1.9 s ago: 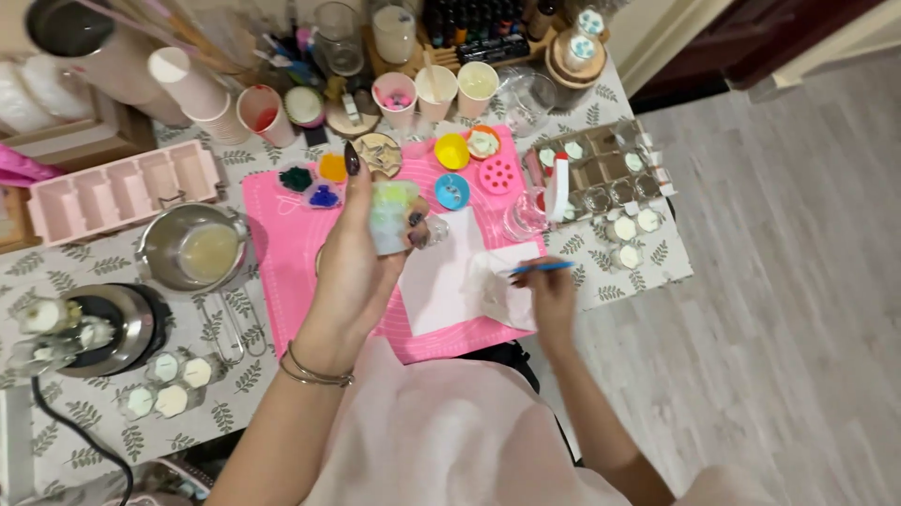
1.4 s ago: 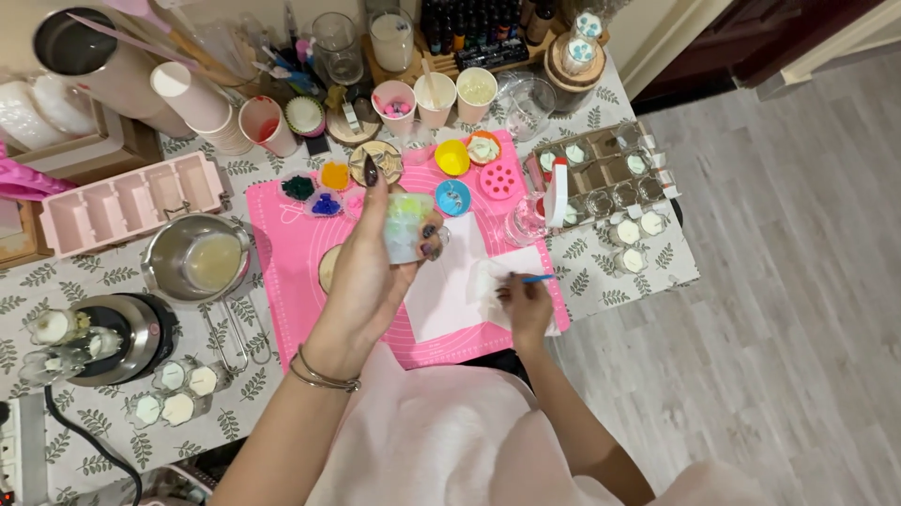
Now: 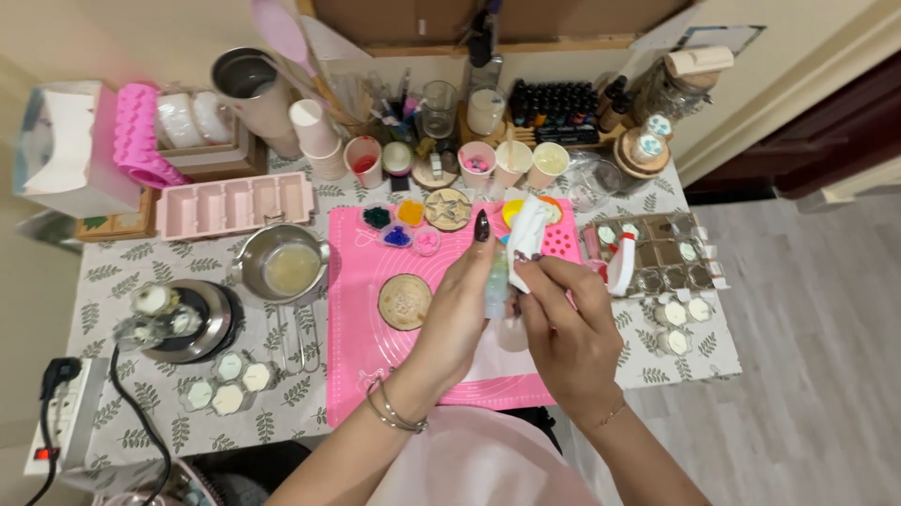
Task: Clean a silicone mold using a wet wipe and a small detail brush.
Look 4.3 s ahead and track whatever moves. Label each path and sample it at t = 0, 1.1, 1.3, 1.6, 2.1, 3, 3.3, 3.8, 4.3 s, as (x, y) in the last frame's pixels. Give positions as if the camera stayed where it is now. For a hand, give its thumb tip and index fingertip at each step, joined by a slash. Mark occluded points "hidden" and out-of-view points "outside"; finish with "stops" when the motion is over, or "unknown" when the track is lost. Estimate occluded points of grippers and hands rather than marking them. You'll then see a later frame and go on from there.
translucent silicone mold: (497, 285) (438, 254) (426, 246) (422, 247) (429, 266) (441, 260) (446, 264) (457, 268) (461, 272)
white wet wipe: (527, 242) (348, 236) (326, 222) (324, 223) (432, 285) (422, 271) (471, 306) (492, 258) (516, 237)
left hand: (483, 241)/(516, 252) (403, 222)/(437, 218) (388, 207)/(417, 198) (387, 214)/(419, 212) (397, 229)/(434, 234) (413, 226)/(446, 247) (411, 227)/(451, 240) (422, 226)/(465, 250) (429, 228)/(470, 253)
right hand: (523, 289)/(522, 265) (449, 253)/(435, 232) (441, 241)/(421, 213) (435, 231)/(423, 210) (487, 232)/(471, 218) (473, 264)/(459, 243) (512, 241)/(494, 232) (548, 245)/(516, 224) (560, 242)/(565, 213)

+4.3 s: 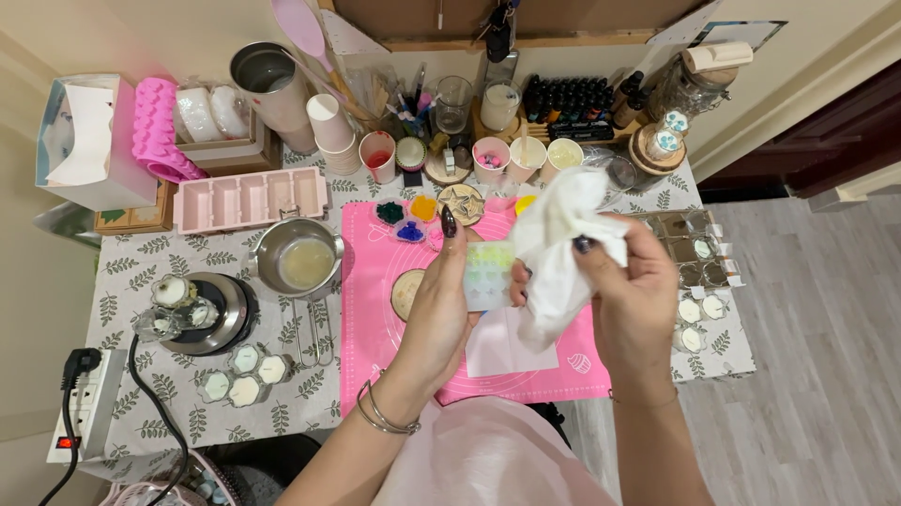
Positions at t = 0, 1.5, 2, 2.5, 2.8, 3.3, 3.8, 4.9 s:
translucent silicone mold: (487, 275) (478, 257) (476, 262) (471, 251) (469, 258) (469, 256) (472, 243) (494, 248)
white wet wipe: (563, 246) (519, 274) (524, 283) (515, 273) (520, 278) (514, 265) (503, 229) (544, 239)
left hand: (455, 230)/(495, 256) (480, 205)/(500, 228) (482, 212)/(502, 236) (474, 203)/(497, 224) (477, 205)/(499, 231) (479, 206)/(496, 228) (472, 192)/(491, 201) (479, 193)/(509, 227)
right hand: (589, 246)/(594, 216) (499, 254)/(494, 255) (513, 260)/(495, 250) (504, 249)/(488, 242) (505, 264)/(484, 258) (493, 259)/(473, 253) (491, 245)/(489, 229) (563, 235)/(560, 202)

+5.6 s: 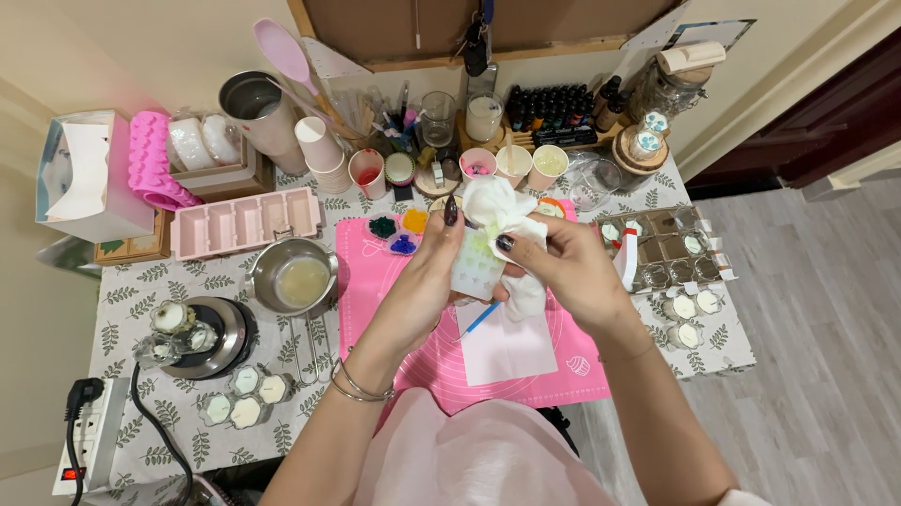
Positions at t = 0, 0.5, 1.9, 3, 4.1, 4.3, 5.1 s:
white wet wipe: (507, 225) (490, 221) (509, 268) (488, 247) (466, 254) (462, 239) (570, 262)
left hand: (454, 220)/(479, 213) (448, 220)/(482, 227) (496, 267)/(478, 282) (482, 242)/(470, 262) (464, 259)/(465, 279) (466, 253)/(465, 272) (428, 201)/(500, 236)
right hand: (508, 246)/(497, 242) (502, 252)/(492, 239) (506, 287)/(501, 261) (487, 263)/(475, 236) (467, 275)/(461, 257) (464, 269)/(455, 247) (589, 263)/(580, 219)

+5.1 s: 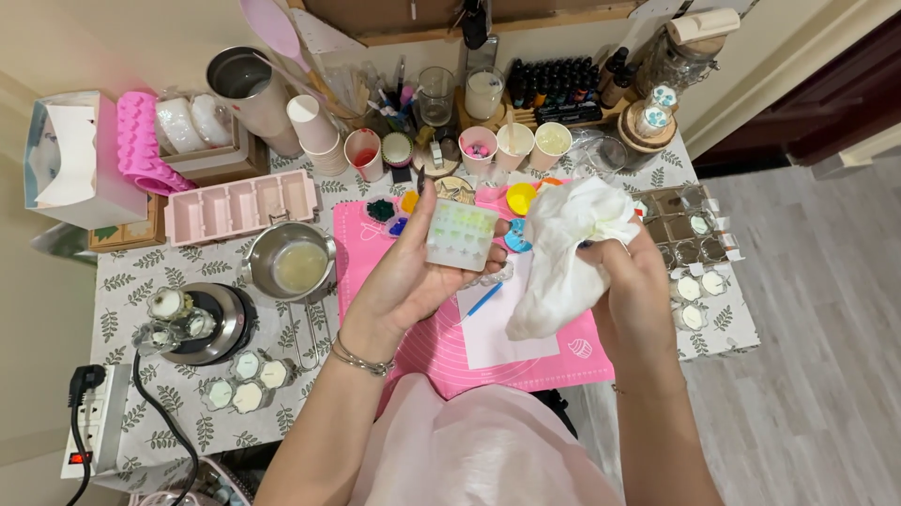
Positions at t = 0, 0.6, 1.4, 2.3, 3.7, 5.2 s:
translucent silicone mold: (460, 235) (452, 228) hidden (490, 204) (493, 216) (482, 226)
white wet wipe: (570, 246) (523, 220) (478, 195) (482, 255) (516, 243) (577, 222)
left hand: (422, 183)/(498, 219) (408, 188)/(470, 190) (432, 187)/(442, 187) (421, 215)/(463, 224) (469, 235)/(429, 185) (441, 208)/(494, 169)
right hand: (590, 247)/(582, 201) (503, 256)/(494, 226) (462, 238)/(456, 215) (519, 226)/(513, 215) (511, 245)/(503, 213) (549, 254)/(562, 234)

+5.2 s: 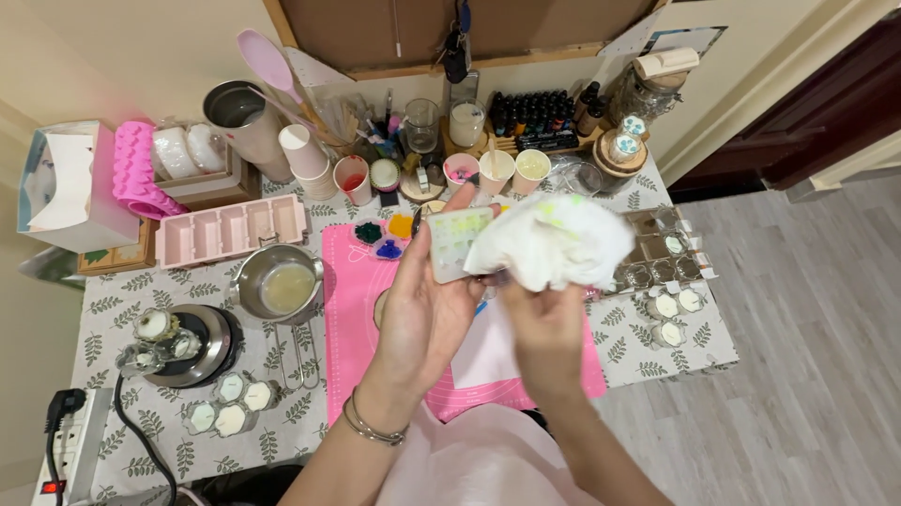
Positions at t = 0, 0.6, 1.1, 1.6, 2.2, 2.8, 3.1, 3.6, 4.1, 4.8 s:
translucent silicone mold: (458, 243) (445, 243) (440, 242) hidden hidden (384, 269) (378, 268) (376, 273) (386, 276) (408, 273)
white wet wipe: (549, 242) (512, 227) (506, 225) (462, 225) (424, 228) (421, 234) (460, 222) (413, 261) (420, 282) (442, 278)
left hand: (420, 227)/(469, 192) (419, 225)/(463, 197) (425, 231)/(461, 195) (393, 234)/(426, 197) (395, 269)/(381, 214) (346, 263)/(370, 218) (339, 256)/(377, 216) (351, 262)/(384, 230) (370, 254)/(398, 227) (397, 240)/(429, 231)
right hand: (524, 271)/(537, 253) (473, 256)/(475, 237) (451, 269)/(470, 243) (434, 282)/(431, 246) (395, 300)/(408, 271) (439, 276)/(436, 273) (499, 225)/(494, 225) (422, 272)/(405, 253) (411, 293)/(408, 263) (428, 288)/(432, 252)

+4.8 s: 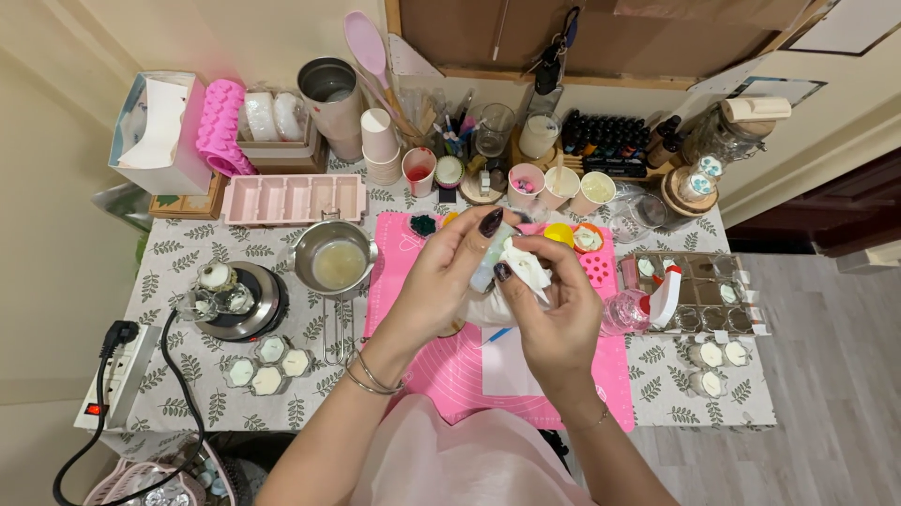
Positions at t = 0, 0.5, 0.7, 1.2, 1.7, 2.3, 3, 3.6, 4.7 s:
translucent silicone mold: (490, 259) (479, 252) (495, 255) (502, 253) (503, 259) (539, 269) (528, 274) (502, 251) (507, 265)
white wet wipe: (522, 270) (531, 282) (522, 281) (513, 288) (521, 291) (562, 292) (553, 301) (578, 338) (568, 315)
left hand: (489, 224)/(516, 222) (472, 212)/(502, 219) (490, 218)/(511, 221) (496, 224)/(518, 234) (498, 226)/(524, 240) (539, 221)/(571, 240) (527, 230)/(555, 242) (471, 193)/(534, 211) (456, 212)/(520, 244)
right hand: (507, 277)/(516, 242) (536, 283)/(536, 250) (515, 278)/(518, 259) (516, 300)/(508, 268) (520, 294)/(510, 270) (552, 290)/(558, 273) (556, 294)/(552, 281) (615, 311)/(610, 279) (570, 307)/(579, 283)

